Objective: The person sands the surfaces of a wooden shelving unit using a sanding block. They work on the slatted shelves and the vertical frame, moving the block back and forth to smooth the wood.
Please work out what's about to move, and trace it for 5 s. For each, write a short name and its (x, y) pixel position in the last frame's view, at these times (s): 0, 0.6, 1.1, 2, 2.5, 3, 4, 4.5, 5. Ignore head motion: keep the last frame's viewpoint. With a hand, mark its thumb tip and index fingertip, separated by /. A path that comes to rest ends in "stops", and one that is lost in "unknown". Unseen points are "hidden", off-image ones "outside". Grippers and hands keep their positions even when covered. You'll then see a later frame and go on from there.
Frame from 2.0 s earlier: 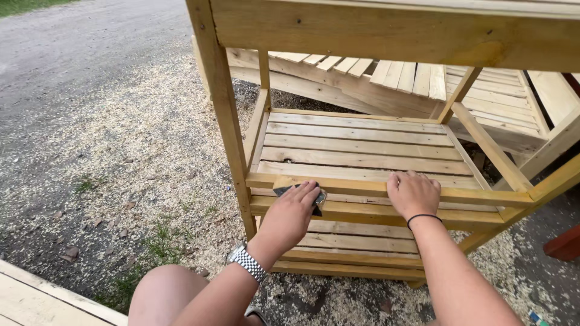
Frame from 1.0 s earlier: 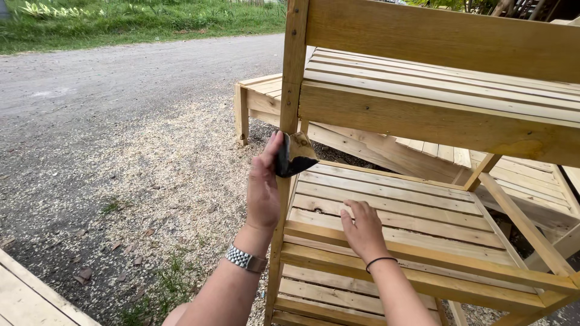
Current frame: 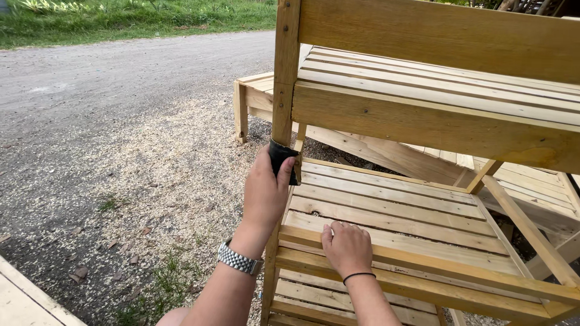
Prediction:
folded black sandpaper with tan backing: (284, 161) (277, 170) (323, 178) (295, 226) (299, 265) (353, 167) (317, 149) (319, 211) (316, 220)
left hand: (293, 156)/(277, 144) (294, 159)/(278, 163) (321, 159)/(315, 168) (270, 205)/(282, 210) (264, 240)/(304, 236) (303, 190)/(318, 197) (302, 193)/(318, 193) (294, 191)/(306, 175) (273, 191)/(284, 175)
right hand: (326, 227)/(333, 236) (324, 220)/(331, 231) (360, 236)/(365, 247) (355, 233)/(356, 237) (299, 270)/(292, 259) (349, 177)/(373, 153) (320, 142)/(315, 140) (326, 186)/(316, 177) (320, 198)/(314, 193)

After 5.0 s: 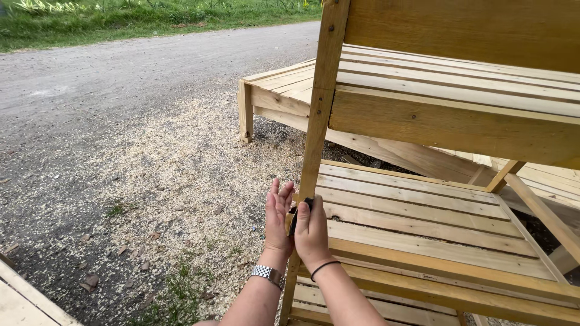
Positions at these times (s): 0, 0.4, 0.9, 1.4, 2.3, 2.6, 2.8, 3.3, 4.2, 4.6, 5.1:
folded black sandpaper with tan backing: (298, 214) (299, 216) (300, 212) (304, 171) (294, 187) (304, 140) (297, 157) (290, 165) (289, 191) (296, 136) (303, 133)
left hand: (267, 192)/(277, 177) (263, 190)/(277, 177) (268, 189)/(284, 178) (290, 199)/(309, 201) (281, 204)/(300, 205) (285, 204)/(304, 217) (283, 201)/(300, 216) (281, 201)/(302, 213) (276, 201)/(292, 202) (280, 203)/(299, 214) (255, 199)/(266, 181)
right hand: (300, 197)/(298, 193) (293, 200)/(297, 189) (293, 201)/(295, 194) (280, 166)/(293, 164) (266, 185)/(277, 182) (281, 144)/(289, 147) (273, 158)/(289, 151) (305, 159)/(286, 152) (270, 183)/(277, 185) (277, 145)/(283, 149) (285, 143)/(291, 148)

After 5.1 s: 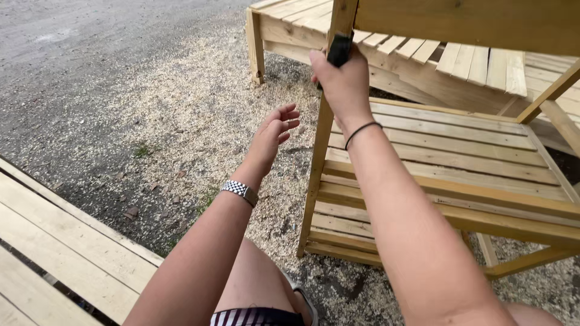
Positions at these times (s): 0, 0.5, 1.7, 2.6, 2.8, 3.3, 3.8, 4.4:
folded black sandpaper with tan backing: (337, 52) (339, 74) (330, 138) (334, 121) (335, 107) (335, 121) (336, 111) (349, 44)
left hand: (286, 125)/(295, 109) (291, 77)/(304, 63) (344, 34)/(344, 19) (302, 42)/(320, 42) (305, 52)/(323, 51) (314, 62)/(332, 59) (300, 62)/(320, 62) (288, 64)/(312, 66)
right hand: (317, 63)/(323, 69) (321, 77)/(325, 82) (303, 133)/(317, 137) (310, 115)/(326, 115) (311, 102)/(330, 98) (310, 113)/(332, 102) (317, 104)/(333, 100) (320, 52)/(341, 59)

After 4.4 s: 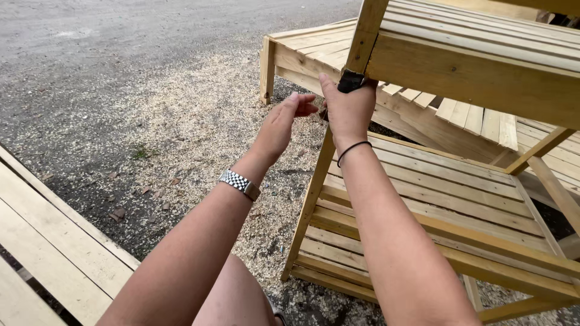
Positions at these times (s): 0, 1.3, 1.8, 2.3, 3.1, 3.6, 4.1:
folded black sandpaper with tan backing: (349, 83) (381, 191) (392, 223) (325, 205) (360, 214) (467, 242) (485, 232)
left hand: (292, 94)/(314, 98) (318, 115)/(339, 137) (318, 110)/(338, 138) (320, 111)/(339, 139) (341, 165)/(332, 167) (332, 156)/(327, 161) (337, 151)/(317, 139)
right hand: (322, 87)/(340, 95) (368, 192)/(386, 175) (407, 231)/(407, 204) (336, 208)/(342, 185) (375, 220)/(374, 196) (482, 255)/(476, 240) (478, 239)/(475, 217)

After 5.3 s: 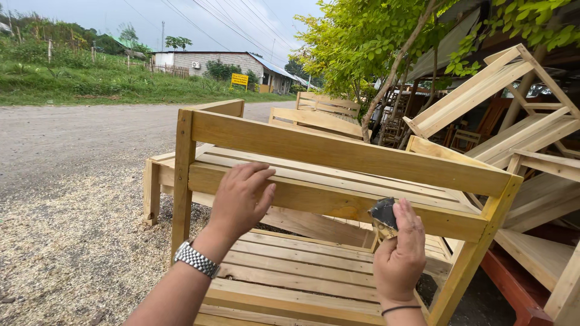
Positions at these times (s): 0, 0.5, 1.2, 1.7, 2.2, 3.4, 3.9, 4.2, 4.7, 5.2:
folded black sandpaper with tan backing: (385, 216) (346, 209) (415, 216) (380, 242) (371, 242) (422, 223) (436, 205) (334, 190) (331, 197) (348, 199)
left hand: (275, 187)/(273, 172) (267, 185)/(263, 173) (260, 179)/(255, 175) (351, 241)/(342, 206) (362, 270)/(369, 243) (305, 191)/(301, 175) (309, 214)/(301, 174) (310, 207)/(306, 174) (306, 206)/(302, 174) (304, 206)/(299, 174)
right hand: (397, 232)/(395, 206) (343, 230)/(339, 206) (399, 243)/(409, 214) (397, 248)/(395, 234) (354, 250)/(365, 231) (419, 228)/(428, 211) (419, 207)/(430, 200) (333, 204)/(337, 192) (327, 216)/(329, 202) (349, 211)/(351, 199)

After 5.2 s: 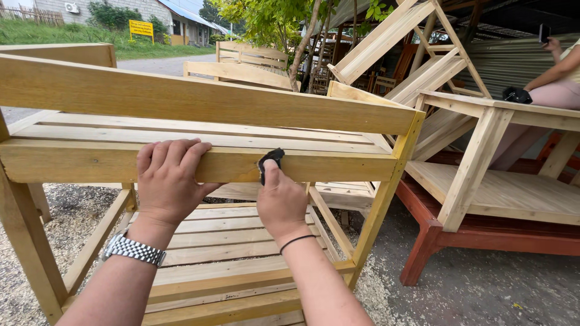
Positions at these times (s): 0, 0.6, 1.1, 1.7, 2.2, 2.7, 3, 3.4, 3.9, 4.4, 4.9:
folded black sandpaper with tan backing: (270, 163) (364, 161) (341, 160) (386, 175) (383, 172) (309, 152) (354, 153) (341, 158) (271, 107) (380, 113) (372, 112)
left hand: (221, 179)/(207, 144) (218, 182)/(206, 147) (217, 181)/(207, 145) (210, 184)/(200, 149) (210, 185)/(200, 149) (218, 181)/(209, 146) (222, 181)/(212, 147) (225, 181)/(216, 145) (230, 130)/(221, 106) (231, 99)/(217, 86) (224, 96)/(212, 88)
right hand: (272, 174)/(272, 162) (358, 167)/(364, 152) (340, 169)/(339, 150) (378, 174)/(395, 159) (377, 176)/(394, 161) (307, 168)/(312, 141) (345, 159)/(360, 141) (337, 167)/(344, 146) (266, 125)/(277, 94) (370, 118)/(387, 98) (363, 115)/(373, 99)

